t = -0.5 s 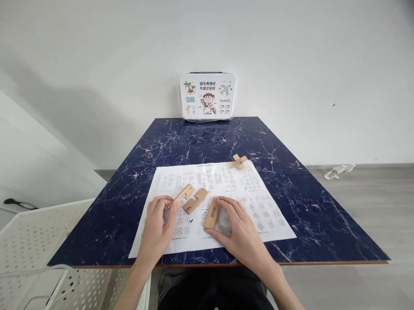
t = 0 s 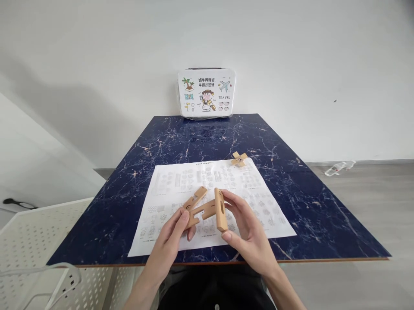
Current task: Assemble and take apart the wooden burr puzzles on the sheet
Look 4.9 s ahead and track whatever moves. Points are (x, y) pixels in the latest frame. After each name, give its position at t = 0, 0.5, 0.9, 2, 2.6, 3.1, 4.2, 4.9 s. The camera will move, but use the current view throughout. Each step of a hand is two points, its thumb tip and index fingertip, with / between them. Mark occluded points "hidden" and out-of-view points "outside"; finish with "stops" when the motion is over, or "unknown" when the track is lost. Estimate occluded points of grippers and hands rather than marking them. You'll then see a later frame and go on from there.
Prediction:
wooden piece with closed slot: (221, 209) (218, 217) (212, 229) (209, 234) (222, 229) (227, 223) (229, 226) (229, 231)
wooden piece with narrow notch: (201, 213) (200, 218) (207, 227) (216, 231) (203, 228) (171, 195) stops
wooden piece with wide notch: (195, 197) (195, 197) (195, 197) (195, 197) (195, 197) (195, 197) (208, 221) (210, 231)
left hand: (190, 212)/(189, 233) (189, 214)/(183, 233) (197, 219)/(193, 237) (204, 221)/(202, 239) (189, 217)/(186, 240) (168, 200)/(162, 202) (200, 220)/(194, 235) (206, 225)/(196, 241)
right hand: (223, 230)/(224, 194) (219, 240)/(218, 200) (211, 256)/(211, 205) (210, 265)/(215, 203) (221, 256)/(227, 204) (225, 246)/(233, 200) (228, 249)/(232, 203) (229, 258)/(228, 208)

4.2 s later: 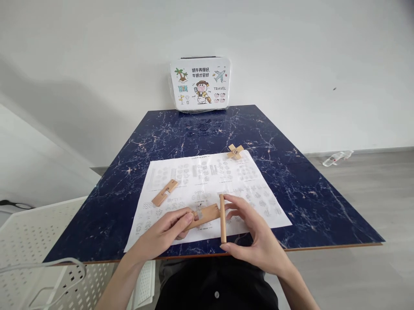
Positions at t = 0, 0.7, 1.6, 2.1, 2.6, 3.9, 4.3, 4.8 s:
wooden piece with closed slot: (223, 220) (222, 225) (219, 225) (219, 230) (217, 230) (222, 236) stops
wooden piece with wide notch: (201, 216) (203, 225) (200, 226) (201, 230) (205, 229) (217, 233) stops
left hand: (194, 215)/(188, 230) (199, 220)/(190, 236) (199, 221)/(189, 237) (199, 223)/(190, 241) (202, 223)/(193, 241) (213, 227)/(201, 246) stops
right hand: (222, 243)/(225, 197) (223, 252)/(221, 201) (220, 258)/(219, 203) (221, 264)/(216, 208) (217, 261)/(213, 208) (222, 265)/(214, 206) stops

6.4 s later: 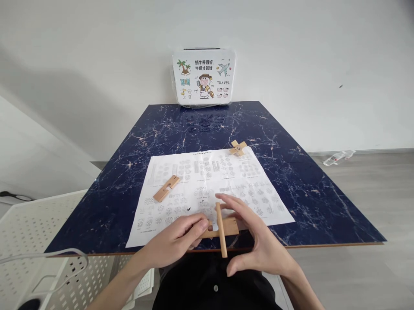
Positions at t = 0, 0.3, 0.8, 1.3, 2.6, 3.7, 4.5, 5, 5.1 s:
wooden piece with closed slot: (221, 230) (221, 221) (224, 214) (222, 214) (214, 203) (217, 201) stops
wooden piece with narrow notch: (166, 188) (166, 188) (169, 186) (171, 187) (223, 195) (226, 203) (223, 210) stops
wooden piece with wide notch: (217, 227) (215, 220) (217, 213) (216, 213) (222, 209) (225, 207) (213, 206) stops
left hand: (210, 222)/(202, 240) (209, 219)/(208, 235) (175, 186)/(167, 183) (176, 188)/(166, 199) (222, 193)/(222, 187) (232, 215)/(229, 191) (230, 231)/(233, 193) (226, 228)/(227, 191) (224, 228)/(227, 193)
right hand: (221, 270)/(220, 199) (226, 219)/(224, 230) (232, 214)/(230, 223) (232, 214)/(230, 224) (230, 214)/(232, 221) (232, 212)/(233, 219) (232, 214)/(234, 221) (231, 211)/(231, 219) (232, 210)/(232, 219)

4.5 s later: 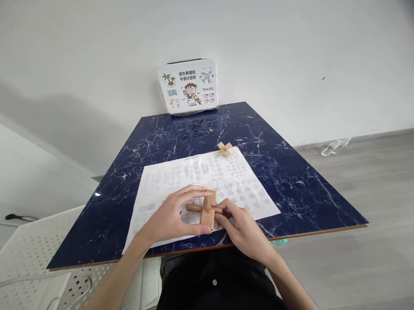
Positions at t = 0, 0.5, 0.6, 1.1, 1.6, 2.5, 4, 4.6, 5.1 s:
wooden piece with closed slot: (207, 203) (207, 202) (207, 203) (204, 203) (211, 193) (239, 162) stops
wooden piece with narrow notch: (208, 212) (209, 210) (208, 211) (207, 212) (213, 205) (240, 165) stops
wooden piece with wide notch: (204, 208) (204, 209) (206, 208) (206, 207) (214, 199) (241, 162) stops
left hand: (212, 230)/(215, 195) (210, 228)/(211, 193) (210, 228)/(211, 195) (207, 227)/(207, 197) (191, 220)/(188, 194) (144, 215)/(141, 205) (138, 207)/(136, 204) (135, 208)/(135, 206) (133, 210)/(134, 206)
right hand: (216, 214)/(218, 220) (215, 212)/(216, 219) (215, 211)/(216, 218) (219, 207)/(221, 216) (228, 199)/(229, 207) (243, 202)/(243, 200) (241, 199)/(238, 202) stops

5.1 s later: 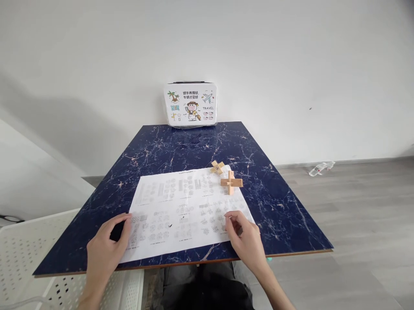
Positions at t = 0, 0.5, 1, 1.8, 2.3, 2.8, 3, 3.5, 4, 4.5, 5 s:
wooden piece with closed slot: (231, 182) (231, 182) (231, 182) (210, 184) (189, 193) (194, 191) (194, 192) (194, 194) (194, 197) (194, 193) (197, 187)
wooden piece with narrow notch: (231, 184) (231, 184) (231, 184) (211, 192) (190, 199) (196, 198) (196, 199) (194, 200) (192, 194) (163, 180) (157, 184)
wooden piece with wide notch: (232, 183) (232, 183) (232, 183) (211, 188) (190, 195) (194, 195) (194, 196) (192, 198) (190, 198) (191, 194) (194, 187)
left hand: (129, 221)/(129, 217) (126, 222)/(128, 219) (127, 223)/(128, 218) (128, 224)/(128, 219) (193, 212)/(191, 177) (197, 209)/(196, 179) (197, 209)/(195, 179) (195, 211)/(195, 181) (192, 209)/(192, 178) (167, 186)/(163, 171) (163, 189)/(160, 178)
right hand: (227, 219)/(225, 221) (228, 218)/(225, 220) (226, 220)/(224, 222) (221, 185)/(220, 187) (200, 195)/(201, 196) (202, 197)/(204, 197) (202, 197)/(203, 198) (203, 200)/(201, 199) (202, 200)/(199, 200) (201, 196)/(201, 197) (201, 189)/(205, 192)

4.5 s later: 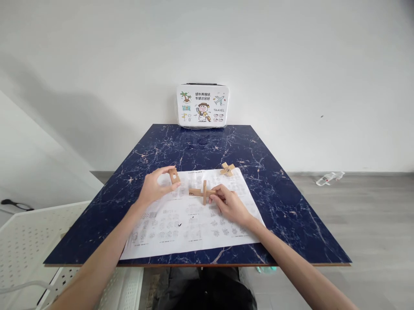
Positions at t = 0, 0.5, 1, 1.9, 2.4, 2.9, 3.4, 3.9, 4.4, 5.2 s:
wooden piece with closed slot: (204, 192) (208, 186) (205, 191) (217, 196) (218, 195) (220, 191) (211, 196) (182, 189) (173, 181) (174, 183)
wooden piece with narrow notch: (174, 177) (168, 181) (168, 179) (168, 179) (168, 179) (168, 179) (168, 179) (168, 179) (166, 183) (169, 185)
wooden piece with wide notch: (201, 193) (204, 186) (203, 190) (206, 192) (205, 192) (205, 187) (165, 184) (160, 189) (160, 189) (165, 187)
left hand: (179, 183)/(175, 168) (174, 186)/(171, 175) (198, 188)/(200, 199) (200, 193)/(201, 202) (200, 192)/(202, 204) (198, 187)/(201, 197) (161, 173)/(163, 183) (159, 178)/(155, 187) (161, 179)/(157, 182) (178, 189)/(177, 179)
right hand: (212, 196)/(212, 196) (214, 188)/(217, 192) (214, 193)/(215, 194) (219, 198)/(215, 188) (222, 195)/(213, 188) (222, 189)/(217, 186) (210, 192)/(211, 199) (182, 188)/(184, 191) (175, 183)/(177, 181) (226, 177)/(227, 166)

